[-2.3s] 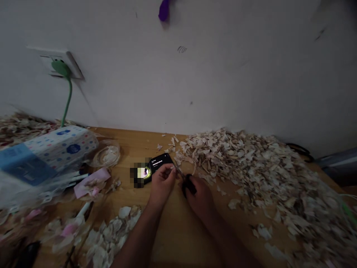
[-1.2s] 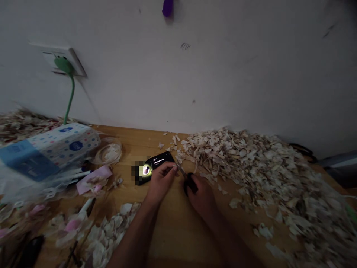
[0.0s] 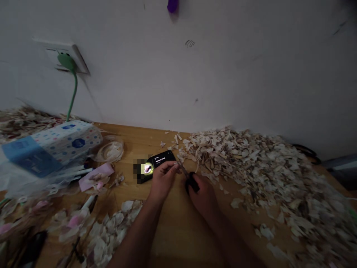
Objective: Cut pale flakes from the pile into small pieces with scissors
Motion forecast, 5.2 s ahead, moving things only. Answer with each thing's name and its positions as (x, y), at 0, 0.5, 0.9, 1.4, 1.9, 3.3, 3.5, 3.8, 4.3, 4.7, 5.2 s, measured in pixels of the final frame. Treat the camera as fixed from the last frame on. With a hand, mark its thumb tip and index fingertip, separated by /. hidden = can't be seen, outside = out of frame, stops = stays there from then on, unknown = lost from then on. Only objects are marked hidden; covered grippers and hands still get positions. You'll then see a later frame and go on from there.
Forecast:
black-handled scissors: (188, 177) (188, 177) (188, 177) (189, 177) (205, 177) hidden hidden hidden (206, 171) (213, 173) (211, 173)
pale papery flake: hidden hidden hidden hidden hidden hidden hidden (255, 147) (197, 174) (195, 170) (194, 172)
left hand: (179, 165)/(179, 165) (178, 166)/(180, 168) (176, 165)/(178, 168) (175, 165)/(179, 166) (171, 161)/(173, 160) (263, 159)/(260, 153) (265, 159)/(265, 156) (251, 146)/(248, 146) (197, 169)/(193, 174) (192, 168)/(189, 168) (192, 169)/(188, 170)
right hand: (188, 182)/(187, 181) (189, 183)/(187, 179) (189, 183)/(187, 180) (191, 183)/(187, 179) (199, 182)/(195, 176) unknown

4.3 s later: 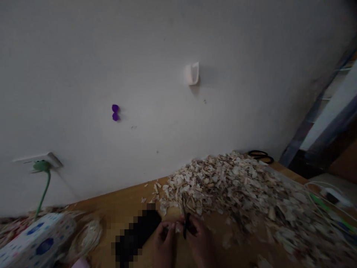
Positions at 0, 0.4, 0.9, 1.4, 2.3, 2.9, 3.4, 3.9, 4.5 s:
black-handled scissors: (186, 219) (192, 218) (191, 218) (182, 228) (178, 232) (179, 229) (176, 234) stops
pale papery flake: (178, 227) (176, 222) (177, 225) (160, 221) (162, 221) (158, 222) (160, 222) stops
left hand: (174, 222)/(176, 229) (172, 221)/(173, 221) (173, 223)/(172, 224) (159, 222)/(158, 222) (162, 224)/(160, 223) (157, 222)/(156, 222) (160, 223)/(159, 225) (162, 222)/(162, 223) (162, 222)/(162, 224)
right hand: (179, 223)/(178, 219) (185, 217)/(185, 216) (184, 219)/(184, 217) (181, 232)/(181, 221) (179, 238)/(179, 239) (179, 236)/(180, 229) (178, 243)/(180, 242) (177, 242)/(180, 242) (181, 243)/(180, 242)

